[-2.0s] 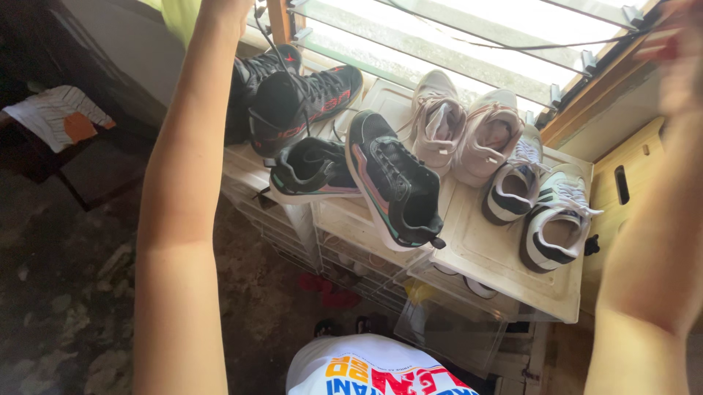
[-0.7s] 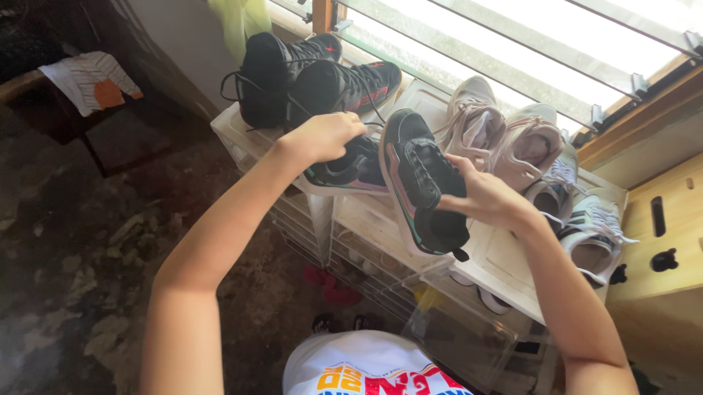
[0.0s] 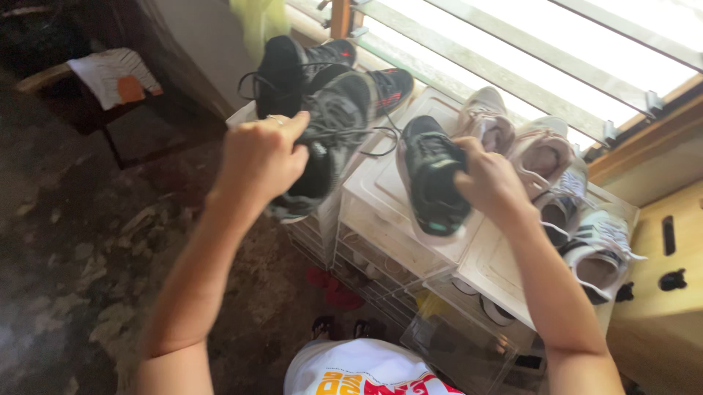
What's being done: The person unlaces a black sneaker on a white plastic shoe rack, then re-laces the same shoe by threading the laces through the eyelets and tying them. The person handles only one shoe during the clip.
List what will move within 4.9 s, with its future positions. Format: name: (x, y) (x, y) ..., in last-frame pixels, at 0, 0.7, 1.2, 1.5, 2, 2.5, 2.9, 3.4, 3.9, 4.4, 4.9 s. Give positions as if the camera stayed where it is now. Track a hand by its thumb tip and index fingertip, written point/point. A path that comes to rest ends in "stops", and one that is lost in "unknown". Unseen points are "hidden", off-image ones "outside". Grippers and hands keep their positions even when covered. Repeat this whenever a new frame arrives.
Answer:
black low-top sneaker: (324, 143) (383, 137) (401, 148) (401, 146) (398, 140) (395, 143) (407, 150) (402, 151) (373, 141) (377, 142) (401, 146)
black low-top sneaker: (432, 176) (445, 162) stops
left hand: (300, 145)/(303, 120) (361, 165)/(360, 134) (397, 180)/(376, 134) (391, 175)/(381, 138) (393, 174)/(397, 147) (382, 178)/(384, 177) (396, 194)/(393, 182) (375, 185)/(377, 150) (354, 174)/(356, 144) (352, 183)/(355, 182) (374, 184)/(388, 156)
right hand: (462, 175)/(461, 143) (403, 149)/(402, 138) (532, 91)/(550, 72) (597, 156)/(612, 135) (398, 179)/(405, 161) (435, 307)/(395, 254) (429, 192)/(429, 182) (413, 192)/(435, 186) (428, 197)/(415, 168) (531, 189)/(537, 186) (395, 198)/(404, 178)

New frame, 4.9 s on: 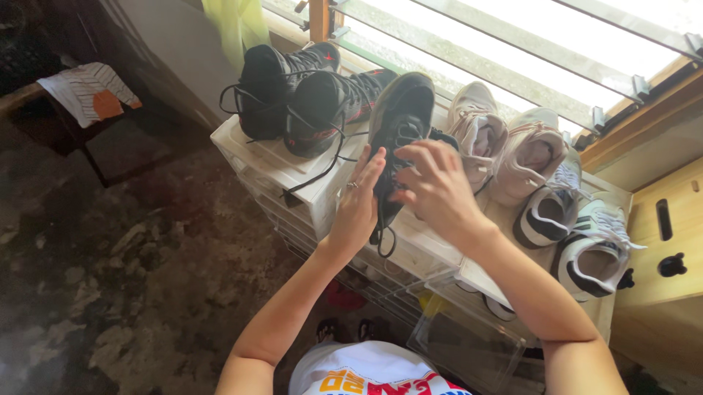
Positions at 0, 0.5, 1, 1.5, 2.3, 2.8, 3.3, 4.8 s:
black low-top sneaker: (397, 147) (406, 148) (402, 149) (398, 158) (384, 161) (387, 163) (365, 156) (375, 150)
left hand: (371, 188)/(384, 160) (382, 189)/(386, 146) (391, 103)/(366, 66) (428, 118)/(426, 68) (422, 113)/(402, 66) (415, 109)/(402, 65) (387, 103)/(361, 66) (383, 166)/(374, 145)
right hand: (393, 203)/(401, 182) (441, 184)/(441, 151) (413, 184)/(408, 178) (454, 177)/(446, 173) (395, 194)/(403, 190) (494, 186)/(497, 189) (458, 205)/(454, 203) (389, 193)/(400, 188)

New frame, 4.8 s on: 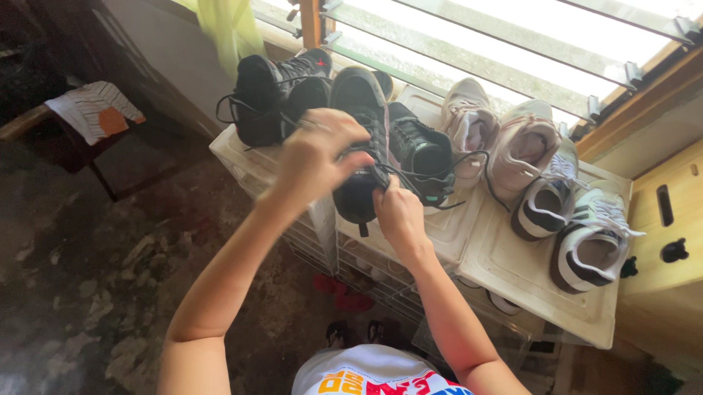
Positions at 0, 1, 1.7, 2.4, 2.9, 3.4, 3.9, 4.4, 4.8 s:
black low-top sneaker: (360, 147) (347, 145) (356, 144) (362, 139) (356, 144) (369, 147) (367, 157) (369, 159) (363, 152)
left hand: (365, 162)/(355, 141) (314, 157)/(308, 141) (270, 141)/(260, 131) (368, 172)/(365, 164) (355, 173)/(356, 168) (376, 187)/(373, 178) (354, 153)/(343, 138) (406, 113)/(403, 81) (379, 162)/(380, 161)
right hand: (378, 188)/(389, 183) (372, 189)/(382, 175) (376, 190)/(379, 189) (381, 188)/(383, 186) (381, 184)/(379, 180) (391, 183)/(395, 167) (397, 190)/(400, 174) (394, 186)/(398, 169) (394, 186)/(396, 171)

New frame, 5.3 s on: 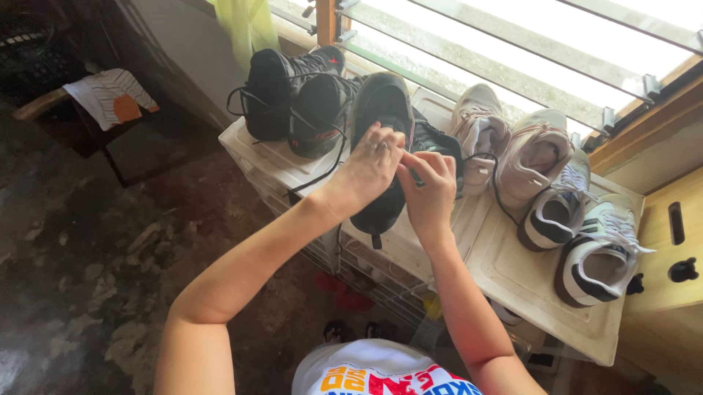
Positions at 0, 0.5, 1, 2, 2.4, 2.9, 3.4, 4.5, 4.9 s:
black low-top sneaker: (380, 154) (370, 154) (348, 165) (376, 160) (389, 193) (416, 201) (421, 207) (420, 205) (415, 208)
left hand: (385, 164)/(395, 142) (379, 161)/(383, 151) (353, 162)/(354, 154) (380, 150)/(379, 142) (396, 176)/(393, 167) (422, 178)/(416, 169) (417, 183)/(415, 174) (407, 175)/(410, 165) (392, 174)/(399, 148)
right hand: (399, 169)/(402, 156) (389, 173)/(394, 168) (380, 180)/(381, 172) (390, 155)/(390, 145) (406, 176)/(408, 171) (426, 175)/(421, 172) (435, 187)/(436, 185) stops

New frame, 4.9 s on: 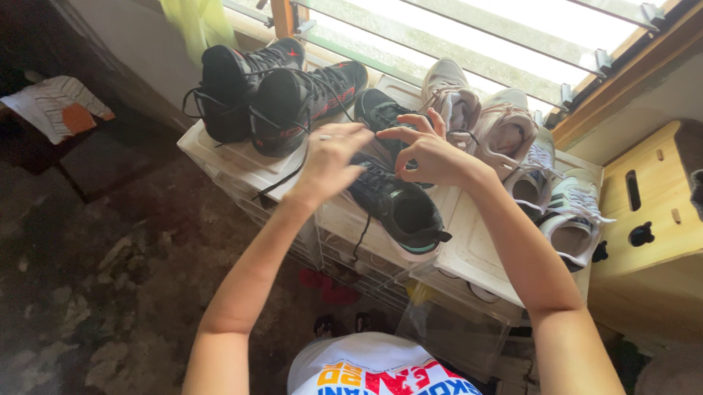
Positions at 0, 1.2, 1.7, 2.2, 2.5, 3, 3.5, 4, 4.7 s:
black low-top sneaker: (392, 201) (392, 201) (392, 201) (390, 202) (389, 200) (388, 201) (389, 202) (391, 202) (377, 193)
left hand: (361, 169)/(365, 141) (328, 138)/(321, 116) (324, 128)/(314, 128) (356, 155)/(356, 145) (376, 193)/(372, 185) (353, 176)/(354, 172) (361, 151)/(356, 151) (363, 136)/(349, 121) (335, 157)/(330, 157)
right hand: (405, 179)/(406, 179) (405, 181)/(403, 181) (405, 181)/(403, 180) (386, 190)/(380, 187) (381, 190)/(373, 182) (379, 187)/(378, 184) (376, 170)/(382, 150) (362, 170)/(371, 162) (382, 256)/(398, 237)

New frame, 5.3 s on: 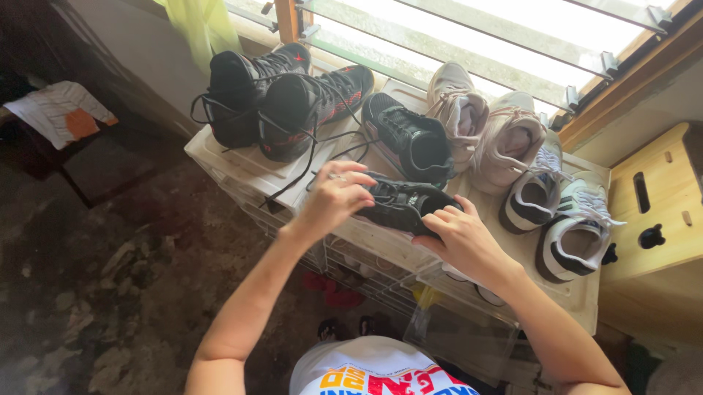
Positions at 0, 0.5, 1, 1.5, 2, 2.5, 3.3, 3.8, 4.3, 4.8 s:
black low-top sneaker: (393, 203) (392, 206) (394, 208) (399, 205) (400, 206) (397, 206) (387, 207) (380, 188) (378, 173) (378, 201)
left hand: (370, 208)/(365, 203) (370, 214)/(364, 172) (396, 223)/(383, 146) (386, 191)/(385, 178) (388, 201)/(389, 184) (383, 200)/(383, 200) (383, 195)/(369, 202) (389, 177)/(371, 186) (390, 180)/(373, 174) (379, 200)/(356, 203)
right hand: (416, 244)/(426, 229) (417, 207)/(416, 192) (398, 208)/(399, 198) (410, 174)/(405, 170) (403, 199)/(397, 184) (389, 181)/(393, 175) (395, 187)/(402, 182) (398, 171)/(407, 170) (399, 167)/(411, 164) (393, 181)/(406, 178)

